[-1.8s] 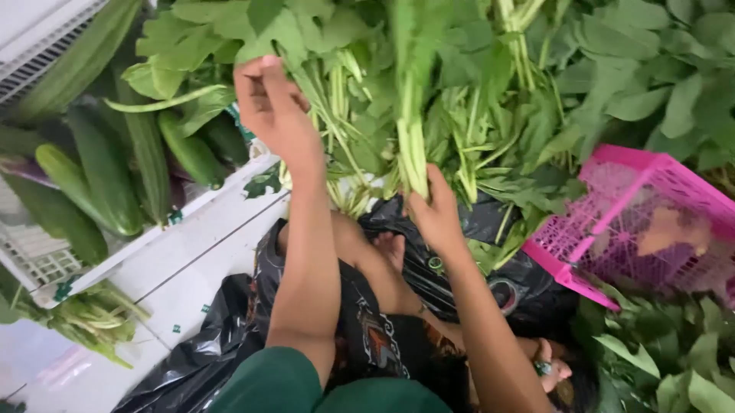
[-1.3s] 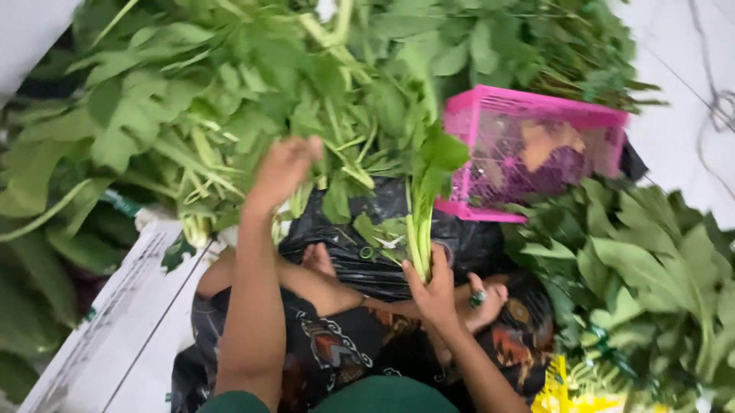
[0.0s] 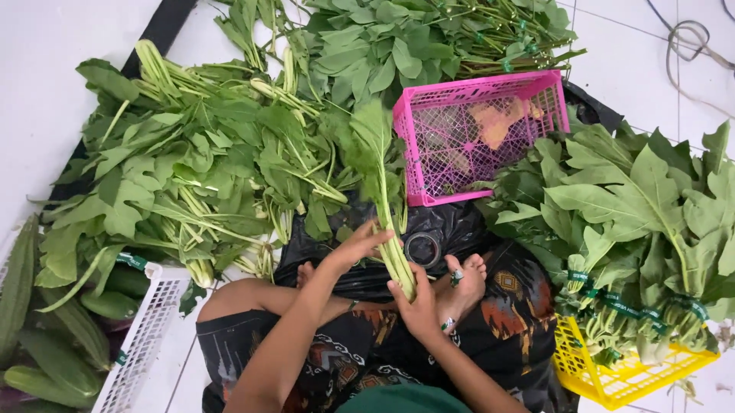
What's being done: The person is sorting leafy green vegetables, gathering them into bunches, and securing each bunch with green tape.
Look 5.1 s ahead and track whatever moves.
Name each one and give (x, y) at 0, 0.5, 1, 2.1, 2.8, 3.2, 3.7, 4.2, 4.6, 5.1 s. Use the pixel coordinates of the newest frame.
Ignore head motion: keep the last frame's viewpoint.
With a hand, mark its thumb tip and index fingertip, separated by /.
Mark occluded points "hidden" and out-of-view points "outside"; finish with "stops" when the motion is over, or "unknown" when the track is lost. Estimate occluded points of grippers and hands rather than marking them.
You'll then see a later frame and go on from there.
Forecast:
large-leafed mustard greens bunch: (379, 189) (378, 188) (306, 167) (239, 155) (94, 207) (99, 225) stops
left hand: (394, 232)/(390, 224) (401, 245)/(399, 238) (351, 210)/(343, 219) (278, 185)/(280, 199) (129, 199)/(87, 216) (164, 178)/(163, 177) (166, 179)/(175, 182) (189, 193)/(192, 191) (228, 196)/(233, 191) (183, 142)/(190, 137)
right hand: (391, 281)/(405, 263) (384, 284)/(400, 262) (376, 286)/(375, 275) (312, 233)/(312, 218) (222, 181)/(218, 176) (166, 117)/(162, 112) (152, 123)/(155, 111) (302, 185)/(297, 182) (332, 202)/(329, 198) (332, 187)/(329, 182)

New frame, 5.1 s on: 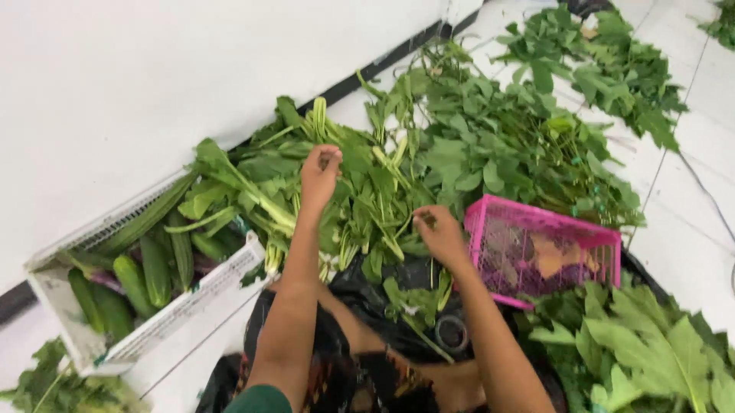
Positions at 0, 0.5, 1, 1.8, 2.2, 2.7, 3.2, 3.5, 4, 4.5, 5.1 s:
slim leafy greens bunch: hidden hidden (329, 144) (321, 127) (358, 176) (369, 193) (396, 198) (316, 173) (275, 158) (273, 154) (280, 155)
thick pale-stemmed greens bunch: (318, 126) (318, 126) (318, 126) (318, 126) (318, 126) (318, 126) (318, 126) (318, 126) (318, 126) (331, 133) (355, 112)
left hand: (336, 153)/(340, 152) (299, 169)/(301, 171) (294, 161)/(297, 162) (310, 165)/(323, 176) (336, 170)/(367, 179) (378, 198)/(377, 200) (379, 214)/(395, 221) (345, 190)/(348, 201) (310, 165)/(307, 171) stops
right hand: (418, 219)/(415, 216) (353, 174)/(351, 171) (309, 139)/(319, 133) (317, 127)/(324, 117) (352, 200)/(356, 173) (380, 260)/(387, 242) (384, 252)/(384, 237) (359, 225)/(360, 215) (341, 128)/(340, 125) (325, 143)/(341, 132) (347, 116)/(363, 101)

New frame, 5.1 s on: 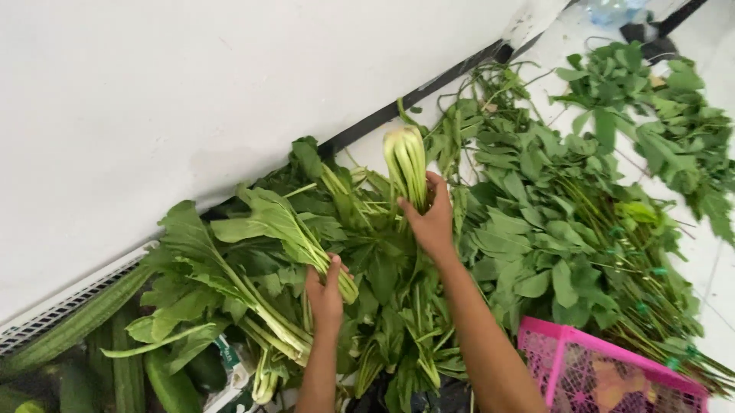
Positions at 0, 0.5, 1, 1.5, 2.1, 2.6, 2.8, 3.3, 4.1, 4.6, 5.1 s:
slim leafy greens bunch: (296, 237) (338, 250) (434, 349) (446, 381) (405, 346) (333, 325) (335, 324) (353, 326) (411, 343) stops
thick pale-stemmed greens bunch: (411, 195) (474, 322) outside outside (511, 407) (468, 278) (442, 238) (404, 282) stops
left hand: (334, 255)/(336, 257) (363, 281)/(362, 278) (461, 391)/(443, 366) outside (420, 403)/(413, 390) (365, 355)/(367, 359) (364, 357)/(365, 356) (375, 369)/(370, 366) (413, 412)/(404, 392) (417, 410)/(410, 388) (423, 409)/(411, 395)
right hand: (398, 197)/(421, 174) (473, 319)/(464, 307) outside outside outside (422, 363)/(461, 328) (408, 331)/(447, 289) outside outside outside outside

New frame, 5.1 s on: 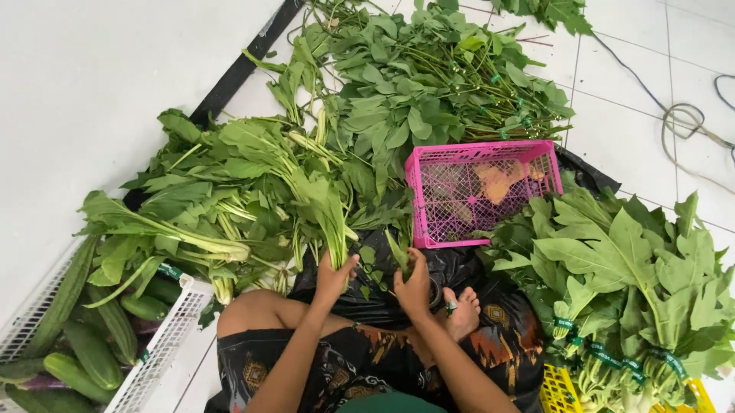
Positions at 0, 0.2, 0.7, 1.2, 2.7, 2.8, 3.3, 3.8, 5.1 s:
slim leafy greens bunch: (328, 218) (332, 218) (335, 219) (364, 233) (360, 231) (355, 229) (340, 217) (305, 221) (380, 199)
loose green leaf: (399, 254) (402, 255) (396, 253) (389, 265) (382, 276) (379, 275) (391, 274) hidden hidden
green tape roll: (431, 293) (431, 293) (431, 293) (431, 293) (431, 293) (431, 293) (431, 293) hidden (399, 261)
left hand: (356, 257)/(348, 255) (358, 255)/(349, 252) (358, 254)/(354, 254) (382, 280)/(372, 271) (375, 276)/(369, 268) (371, 271)/(365, 266) (363, 259)/(356, 249) (340, 245)/(314, 235) (383, 246)/(376, 242)
right hand: (401, 273)/(410, 250) (402, 263)/(413, 253) (403, 266)/(398, 254) (388, 271)/(379, 255) (382, 279)/(378, 274) (389, 275)/(383, 267) (406, 263)/(405, 258) (361, 226)/(363, 215) (408, 273)/(405, 261)

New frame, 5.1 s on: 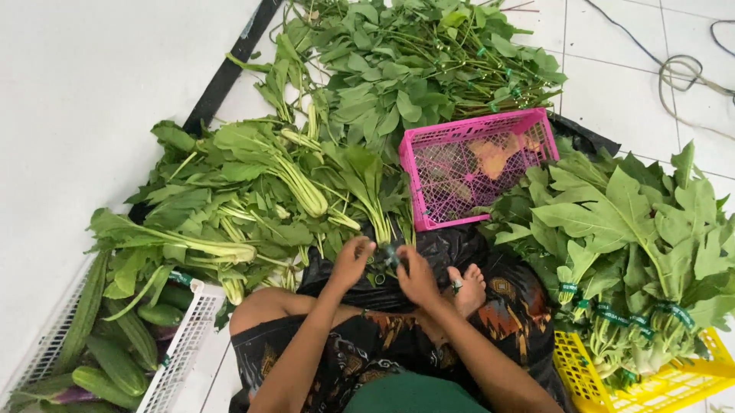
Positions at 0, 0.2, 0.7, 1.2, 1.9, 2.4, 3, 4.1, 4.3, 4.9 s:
left hand: (373, 242)/(367, 239) (387, 256)/(371, 250) (372, 255)/(363, 259) (377, 264)/(365, 263) (382, 269)/(371, 257) (374, 268)/(372, 258) (368, 262)/(378, 264) (382, 274)/(378, 265) (384, 273)/(375, 257) (375, 272)/(378, 259)
right hand: (401, 265)/(397, 254) (393, 278)/(383, 270) (386, 260)/(384, 251) (400, 248)/(403, 247) (389, 268)/(395, 254) (429, 279)/(403, 263) (410, 253)/(396, 271) (406, 256)/(394, 268) (406, 256)/(400, 262) (401, 261)/(401, 248)

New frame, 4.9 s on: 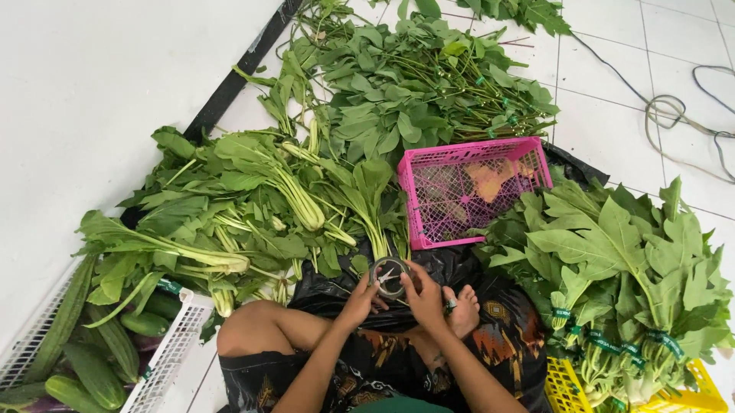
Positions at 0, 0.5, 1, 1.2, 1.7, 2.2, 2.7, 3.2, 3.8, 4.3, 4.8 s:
green tape roll: (389, 278) (394, 291) (392, 293) (393, 292) (392, 292) (389, 293) (377, 289) (376, 288) (383, 291) stops
left hand: (376, 283)/(380, 271) (383, 285)/(381, 277) (382, 286)/(380, 280) (383, 285)/(379, 281) (380, 285)/(375, 282) (378, 287)/(374, 284) (361, 280)/(365, 282) (361, 276)/(360, 277) (367, 276)/(365, 280) (373, 279)/(369, 296) (371, 278)/(364, 284)
right hand: (404, 275)/(404, 261) (401, 277)/(407, 275) (400, 279)/(411, 292) (400, 278)/(404, 278) (399, 278)/(406, 282) (395, 281)/(406, 285) (394, 283)/(389, 275) (391, 283)/(392, 283) (398, 278)/(398, 285) (398, 282)/(399, 286) (397, 282)/(401, 291)

